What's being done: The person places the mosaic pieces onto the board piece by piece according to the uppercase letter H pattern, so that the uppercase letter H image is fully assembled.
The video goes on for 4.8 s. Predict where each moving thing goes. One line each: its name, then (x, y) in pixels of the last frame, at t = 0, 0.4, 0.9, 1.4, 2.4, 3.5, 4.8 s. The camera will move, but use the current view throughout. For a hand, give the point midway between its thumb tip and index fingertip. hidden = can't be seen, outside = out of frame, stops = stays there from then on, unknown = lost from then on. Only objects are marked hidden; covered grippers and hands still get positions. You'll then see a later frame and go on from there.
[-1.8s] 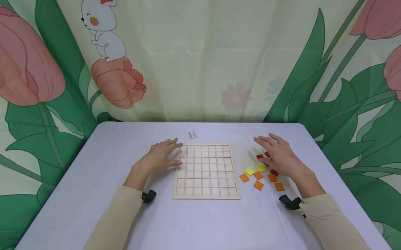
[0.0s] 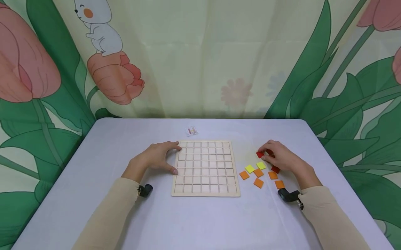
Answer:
red square mosaic tile: (260, 154) (259, 152) (254, 147) (242, 139) (218, 138) (201, 141) (197, 150)
right hand: (263, 157) (261, 154) (256, 148) (243, 140) (220, 139) (202, 142) (197, 149)

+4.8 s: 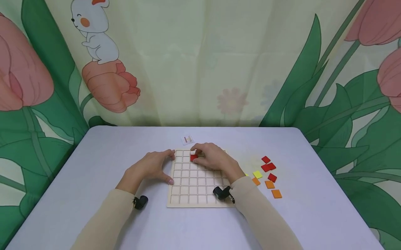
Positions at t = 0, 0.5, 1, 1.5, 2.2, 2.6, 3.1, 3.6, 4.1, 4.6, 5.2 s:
right hand: (194, 157) (193, 157) (193, 158) (197, 155) (221, 149) (232, 149) (248, 152) (263, 155) (274, 158) (277, 162) (275, 169)

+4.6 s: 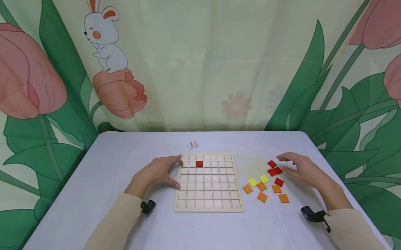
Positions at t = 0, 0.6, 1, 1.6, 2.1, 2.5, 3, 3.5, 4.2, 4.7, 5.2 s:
red square mosaic tile: (278, 170) (278, 170) (279, 171) (278, 171) (276, 154) (262, 150) (247, 141) (232, 137) (208, 149) (202, 156) (200, 164)
right hand: (282, 165) (280, 172) (280, 173) (279, 173) (278, 158) (265, 153) (249, 142) (234, 137) (211, 149) (204, 154) (202, 161)

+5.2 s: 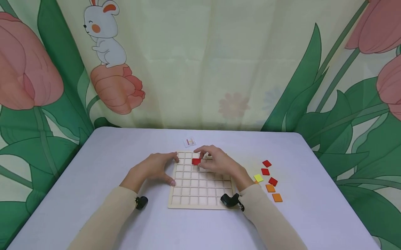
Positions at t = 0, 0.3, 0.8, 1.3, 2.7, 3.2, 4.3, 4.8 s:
red square mosaic tile: (273, 182) (273, 182) (273, 182) (273, 182) (273, 182) (273, 182) (273, 181) (273, 173)
right hand: (198, 159) (198, 162) (196, 164) (197, 163) (249, 158) (269, 164) (271, 182) (274, 173)

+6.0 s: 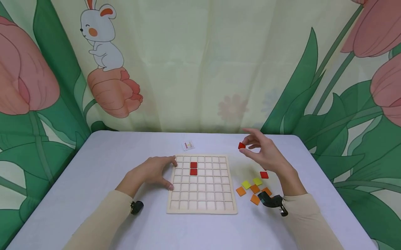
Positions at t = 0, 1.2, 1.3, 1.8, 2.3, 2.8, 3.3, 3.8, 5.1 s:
red square mosaic tile: (242, 146) (206, 153) (206, 155) (198, 162) (195, 172) (195, 176) stops
right hand: (244, 141) (205, 151) (205, 151) (196, 161) (193, 172) (192, 175) (191, 177) (191, 179) (222, 164)

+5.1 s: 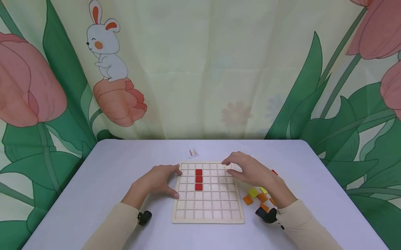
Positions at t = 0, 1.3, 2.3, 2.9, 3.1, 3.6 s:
red square mosaic tile: (271, 183) (271, 183) (271, 181) (271, 182) (272, 181) (271, 174)
right hand: (227, 171) (262, 172) (274, 183) (271, 185) (272, 184) (271, 177)

